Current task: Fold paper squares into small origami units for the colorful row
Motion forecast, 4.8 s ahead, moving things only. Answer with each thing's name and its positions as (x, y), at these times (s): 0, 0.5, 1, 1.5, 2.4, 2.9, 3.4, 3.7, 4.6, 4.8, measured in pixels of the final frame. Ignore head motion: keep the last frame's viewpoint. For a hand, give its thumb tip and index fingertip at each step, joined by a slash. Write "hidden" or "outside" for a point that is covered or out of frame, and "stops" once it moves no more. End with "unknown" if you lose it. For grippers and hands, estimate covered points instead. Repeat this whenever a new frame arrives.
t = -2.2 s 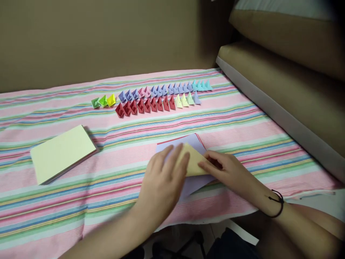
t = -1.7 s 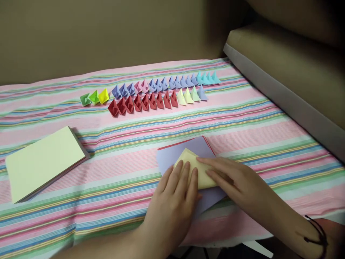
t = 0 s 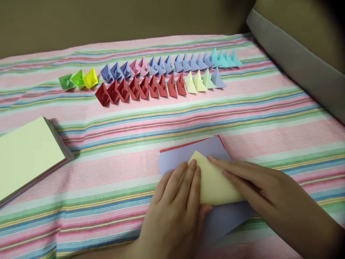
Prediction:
pale yellow paper square: (204, 182) (205, 183) (203, 186) (207, 185) (199, 188) (201, 190) (199, 193) (200, 193) (202, 190) (202, 188)
left hand: (209, 201)/(203, 171) (210, 202)/(204, 170) (209, 203)/(204, 169) (206, 202)/(205, 171) (227, 237)/(215, 205) (225, 242)/(213, 209) (220, 242)/(213, 211) (220, 244)/(213, 215) (249, 239)/(222, 203) (253, 232)/(223, 200)
right hand: (227, 176)/(209, 162) (234, 176)/(214, 163) (215, 179)/(193, 163) (212, 170)/(201, 175) (217, 168)/(203, 171) (221, 169)/(203, 170) (220, 170)/(203, 171) (218, 169)/(203, 171) (218, 163)/(204, 167) (219, 164)/(205, 169)

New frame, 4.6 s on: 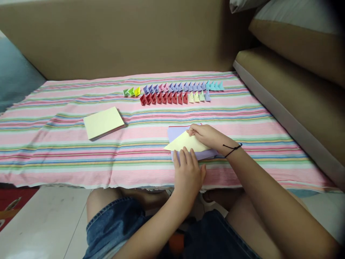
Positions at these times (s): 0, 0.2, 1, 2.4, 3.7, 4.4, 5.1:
left hand: (204, 164)/(194, 149) (207, 163)/(195, 149) (218, 167)/(212, 147) (174, 156)/(178, 151) (163, 147)/(161, 144) (179, 153)/(186, 149) (180, 151)/(187, 149)
right hand: (195, 132)/(189, 135) (195, 132)/(189, 135) (196, 132)/(190, 136) (193, 148)/(191, 138) (191, 148)/(188, 139) (189, 151)/(184, 149) (210, 155)/(206, 147)

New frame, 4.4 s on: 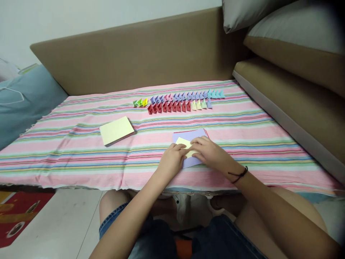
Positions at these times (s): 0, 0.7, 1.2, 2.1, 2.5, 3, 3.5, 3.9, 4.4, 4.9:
pale yellow paper square: (187, 147) (192, 147) (193, 147) (187, 137) (187, 142) (187, 145) (198, 153) (185, 149) (195, 154) (189, 151)
left hand: (185, 156)/(191, 152) (185, 154)/(192, 152) (186, 154)/(191, 151) (181, 147)/(184, 145) (182, 145)/(178, 141) (179, 147)/(175, 142) (209, 165)/(192, 139) (173, 147)/(176, 137) (186, 163)/(186, 153) (164, 153)/(165, 151)
right hand: (193, 154)/(189, 152) (214, 158)/(210, 150) (207, 158)/(201, 153) (214, 139)/(210, 133) (198, 144)/(195, 146) (200, 144)/(200, 150) (198, 149)/(202, 152) (202, 146)/(202, 139) (207, 143)/(205, 123) (210, 143)/(205, 141)

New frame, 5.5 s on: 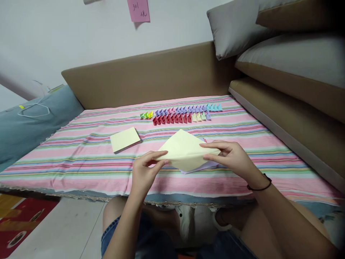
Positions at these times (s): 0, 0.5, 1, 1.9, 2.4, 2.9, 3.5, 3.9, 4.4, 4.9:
pale yellow paper square: (185, 151) (184, 153) (190, 160) (192, 162) (186, 158) (191, 161) (190, 147) (188, 148) (188, 152) (191, 150)
left hand: (168, 161)/(167, 153) (169, 160)/(169, 155) (188, 163)/(187, 159) (192, 159)/(192, 159) (178, 153)/(180, 155) (185, 154)/(187, 155) (170, 148)/(174, 148) (181, 151)/(181, 158) (185, 153)/(183, 157) (183, 153)/(184, 153)
right hand: (204, 156)/(200, 145) (207, 154)/(201, 152) (205, 157)/(202, 155) (198, 157)/(194, 160) (212, 147)/(210, 144) (204, 151)/(202, 156) (210, 145)/(208, 146) (201, 153)/(198, 141) (198, 153)/(189, 144) (202, 146)/(193, 145)

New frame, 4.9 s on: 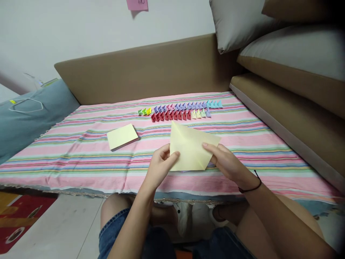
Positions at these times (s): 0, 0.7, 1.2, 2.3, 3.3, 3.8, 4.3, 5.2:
pale yellow paper square: (190, 148) (190, 159) (189, 158) (190, 157) (187, 155) (190, 174) (195, 181) (197, 183)
left hand: (182, 152)/(183, 152) (169, 163)/(174, 164) (176, 167)/(180, 167) (190, 160)/(188, 151) (182, 151)/(180, 136) (199, 166)/(193, 171) (196, 166)/(190, 177) (200, 165)/(197, 171)
right hand: (202, 144)/(193, 143) (214, 155)/(211, 158) (202, 163)/(204, 169) (198, 155)/(195, 148) (205, 161)/(199, 160) (197, 162)/(207, 171) (199, 168)/(198, 168) (201, 166)/(201, 173)

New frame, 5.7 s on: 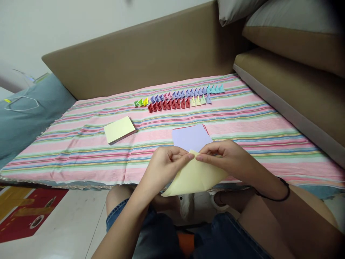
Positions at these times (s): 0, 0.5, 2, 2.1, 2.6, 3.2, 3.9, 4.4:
pale yellow paper square: (194, 176) (194, 175) (187, 152) (187, 153) (185, 153) (185, 153) (189, 150) (188, 152)
left hand: (195, 156)/(191, 166) (195, 156)/(189, 166) (190, 153)/(184, 144) (189, 153)/(184, 145) (188, 153)/(182, 145) (187, 153)/(183, 145) (182, 153)/(178, 149) (182, 150)/(182, 151)
right hand: (197, 156)/(198, 164) (197, 156)/(199, 163) (197, 143)/(201, 142) (197, 143)/(199, 143) (197, 144)/(195, 147) (197, 145)/(194, 144) (200, 138)/(199, 139) (199, 140)/(198, 142)

